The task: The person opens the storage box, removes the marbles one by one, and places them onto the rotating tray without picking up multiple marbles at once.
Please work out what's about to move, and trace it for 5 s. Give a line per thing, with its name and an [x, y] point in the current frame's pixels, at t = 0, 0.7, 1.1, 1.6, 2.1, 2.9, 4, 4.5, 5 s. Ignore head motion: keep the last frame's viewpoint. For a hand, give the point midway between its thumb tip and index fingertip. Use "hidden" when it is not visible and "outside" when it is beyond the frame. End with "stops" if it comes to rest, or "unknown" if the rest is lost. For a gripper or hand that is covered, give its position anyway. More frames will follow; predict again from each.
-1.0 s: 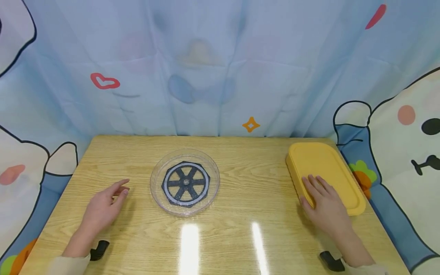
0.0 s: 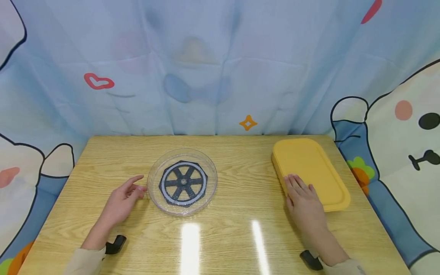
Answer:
yellow storage box: [309, 179] [285, 177] [277, 177] [273, 178] stops
yellow box lid: [311, 173] [287, 172] [279, 173] [275, 173] [275, 173] [274, 172] [299, 154] [322, 162] [337, 173]
left hand: [158, 179] [164, 181] [166, 182] stops
right hand: [296, 185] [273, 188] [265, 186] [261, 186] [261, 187] [264, 185] [319, 162] [362, 161] [378, 174]

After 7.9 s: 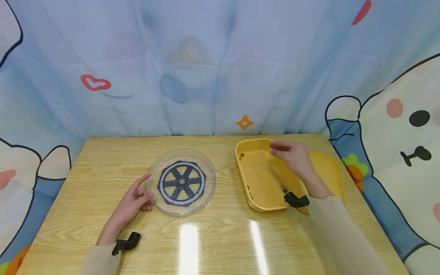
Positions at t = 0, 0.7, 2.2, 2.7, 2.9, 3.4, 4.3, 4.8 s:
red marble: [242, 154] [242, 154] [246, 152] [221, 155] [206, 164] [189, 179] [168, 201] [168, 201]
right hand: [280, 147] [259, 151] [256, 150] [233, 155] [220, 164] [203, 178] [224, 159] [252, 146]

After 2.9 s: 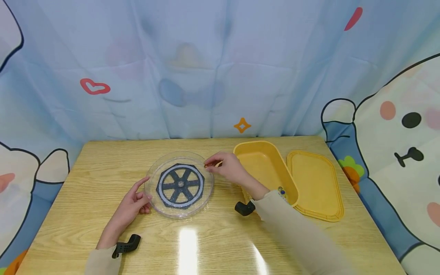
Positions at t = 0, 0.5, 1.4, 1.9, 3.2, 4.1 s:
red marble: [205, 166] [188, 181] [189, 184] stops
right hand: [218, 166] [201, 180] [222, 161] [250, 148] [249, 157] [252, 151]

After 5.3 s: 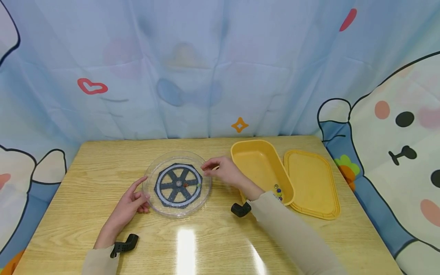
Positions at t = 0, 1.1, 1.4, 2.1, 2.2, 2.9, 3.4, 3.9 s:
amber marble: [243, 187] [243, 187] [243, 187] [243, 185] [242, 185] [242, 183] [242, 172] [232, 165]
right hand: [216, 169] [256, 160] [255, 172] [253, 184] [253, 184] [253, 181] [254, 170] [244, 164]

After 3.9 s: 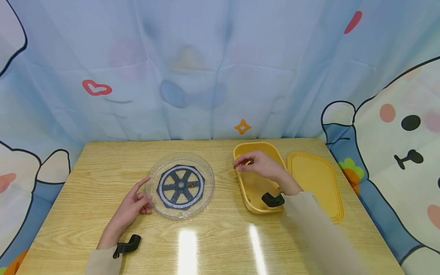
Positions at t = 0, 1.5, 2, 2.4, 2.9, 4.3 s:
amber marble: [234, 167] [201, 201] stops
yellow-green marble: [247, 196] [247, 196] [247, 196] [247, 196] [247, 196] [247, 187]
right hand: [246, 166] [223, 168] [246, 161] [256, 173] [259, 191] [258, 184]

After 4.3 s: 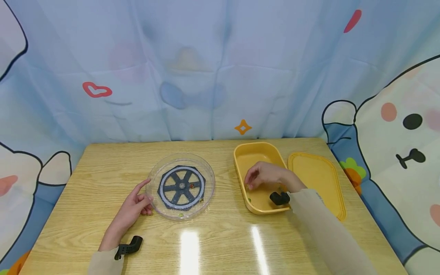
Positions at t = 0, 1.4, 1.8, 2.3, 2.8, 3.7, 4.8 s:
yellow-green marble: [247, 187] [194, 186] [189, 211] stops
green marble: [250, 200] [250, 200] [250, 200] [250, 200] [250, 200] [250, 198] [248, 191]
right hand: [259, 184] [208, 184] [208, 185] [221, 176] [248, 171] [261, 197] [260, 190]

